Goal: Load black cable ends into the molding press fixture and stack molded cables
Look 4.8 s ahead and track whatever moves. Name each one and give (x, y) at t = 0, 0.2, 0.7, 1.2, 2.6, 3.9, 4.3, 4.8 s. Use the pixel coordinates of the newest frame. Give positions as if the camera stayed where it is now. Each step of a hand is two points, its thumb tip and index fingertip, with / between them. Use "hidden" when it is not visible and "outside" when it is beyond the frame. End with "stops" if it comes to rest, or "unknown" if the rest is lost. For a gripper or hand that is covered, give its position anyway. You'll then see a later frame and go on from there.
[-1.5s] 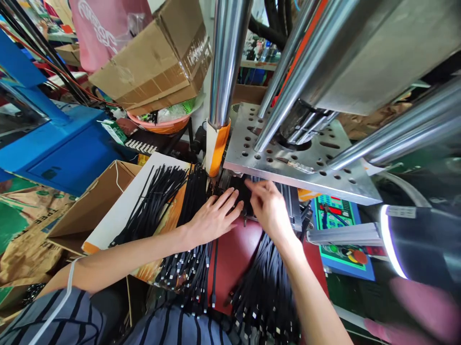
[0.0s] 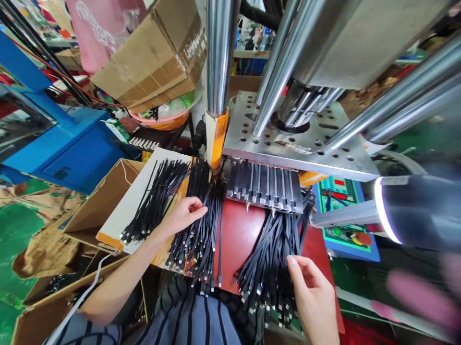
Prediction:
second pair of flat black cables: hidden (298, 270) (246, 269) (258, 262) (252, 181) (253, 179) (256, 178) (251, 186)
left hand: (207, 208)/(200, 215) (218, 224)/(212, 239) (247, 291)/(240, 306) (271, 259)/(272, 255) (246, 166)/(247, 162) (251, 207)/(257, 195) (260, 211)/(260, 186) (260, 166)/(257, 163)
right hand: (289, 259)/(289, 268) (286, 283)/(284, 293) (245, 304)/(247, 306) (253, 278)/(248, 289) (260, 192)/(269, 206) (258, 173)/(261, 181) (271, 191)/(258, 182) (268, 159)/(264, 150)

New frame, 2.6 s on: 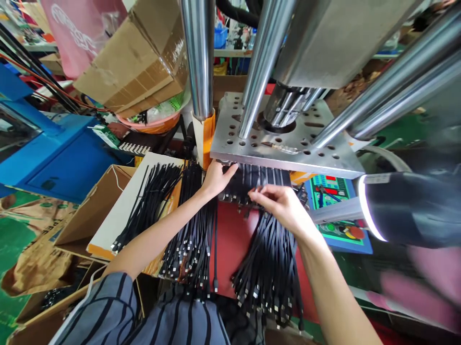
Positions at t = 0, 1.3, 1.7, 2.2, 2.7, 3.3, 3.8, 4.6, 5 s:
third pair of flat black cables: hidden hidden hidden hidden hidden (243, 234) (262, 283) (252, 280) (245, 261)
left hand: (236, 167)/(237, 164) (244, 209)/(249, 196) (253, 213)/(251, 187) (251, 167)/(248, 164) (200, 220)/(195, 225) (237, 275)/(227, 276) (263, 309)/(247, 319) (263, 279)/(261, 283) (265, 235)/(261, 241)
right hand: (250, 195)/(260, 208) (249, 174)/(252, 182) (263, 192)/(250, 183) (259, 159)/(254, 151) (273, 255)/(278, 261) (278, 256)/(278, 267) (255, 300)/(248, 298) (244, 283)/(238, 296) (231, 282)/(236, 300)

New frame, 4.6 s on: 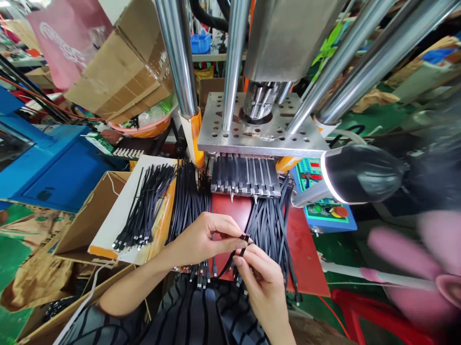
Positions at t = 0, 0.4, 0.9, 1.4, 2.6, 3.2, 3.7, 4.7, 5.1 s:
third pair of flat black cables: (241, 249) (236, 237) (251, 175) (254, 176) (252, 176) stops
fourth pair of flat black cables: hidden hidden hidden hidden hidden hidden (241, 235) (246, 246) (254, 242)
left hand: (249, 245)/(249, 251) (249, 210)/(247, 217) (244, 168)/(245, 159) (247, 196)/(251, 187) (253, 160)/(252, 159) (207, 218)/(207, 222) (247, 252)/(235, 263) (256, 234)/(259, 237) (254, 233)/(260, 232)
right hand: (236, 256)/(232, 269) (226, 260)/(232, 276) (253, 170)/(268, 182) (250, 164)/(254, 170) (261, 155)/(253, 146) (268, 233)/(271, 246) (238, 274)/(247, 294) (245, 253)/(241, 262) (249, 250)/(245, 244)

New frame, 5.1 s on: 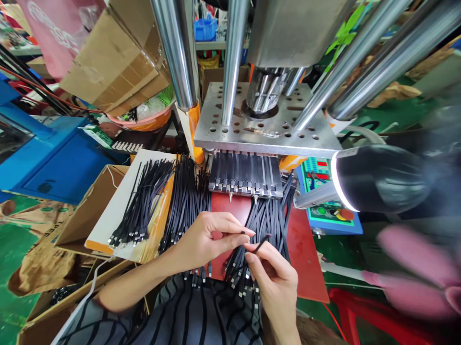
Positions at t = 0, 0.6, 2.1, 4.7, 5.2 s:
fourth pair of flat black cables: (251, 247) (240, 222) (275, 178) (271, 177) (271, 177)
left hand: (251, 240)/(258, 238) (259, 173)/(249, 186) (268, 194)/(268, 190) (183, 280)/(186, 279) (186, 263)/(190, 271)
right hand: (245, 254)/(242, 249) (229, 263)/(236, 279) (270, 171)/(271, 170) unknown

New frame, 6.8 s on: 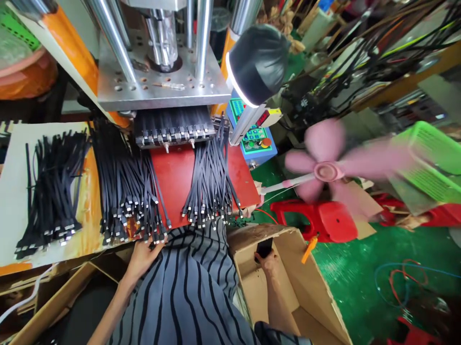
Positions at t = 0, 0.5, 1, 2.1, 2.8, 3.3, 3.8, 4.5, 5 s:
black smartphone: (264, 248) (280, 261) (213, 235) (198, 225) (197, 229) (197, 228) (197, 228) (194, 225) (192, 224)
left hand: (164, 240)/(165, 238) (183, 244)/(185, 243) (195, 227)/(199, 215) (178, 210)/(191, 202) (172, 209)/(191, 203) (171, 209)/(191, 200) (171, 213)/(185, 204) (175, 208)/(190, 199) (172, 205)/(187, 198)
right hand: (261, 247)/(267, 247) (275, 263)/(274, 262) (207, 259)/(227, 228) (209, 249)/(218, 217) (209, 252)/(217, 218) (206, 247)/(216, 217) (211, 244)/(217, 217) (205, 243)/(197, 218) (213, 235)/(216, 202)

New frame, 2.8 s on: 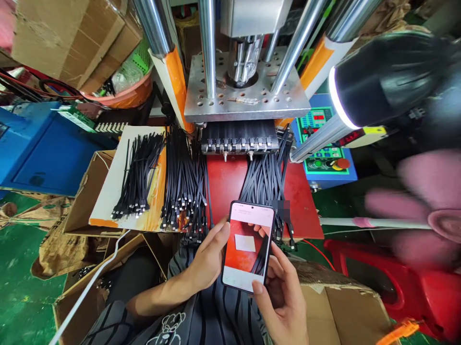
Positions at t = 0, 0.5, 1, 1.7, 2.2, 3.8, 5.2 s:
black smartphone: (248, 247) (248, 246) (246, 246) (246, 243) (244, 241) (242, 239) (314, 294)
left hand: (230, 221)/(246, 219) (230, 221)/(246, 215) (226, 223)/(237, 217) (231, 220)/(244, 213) (231, 216)/(242, 212) (228, 215)/(240, 211) (256, 252)/(266, 245)
right hand: (255, 276)/(270, 243) (252, 269)/(268, 240) (258, 268)/(268, 240) (256, 267)/(255, 238) (263, 260)/(275, 226) (255, 265)/(263, 235) (307, 279)/(305, 278)

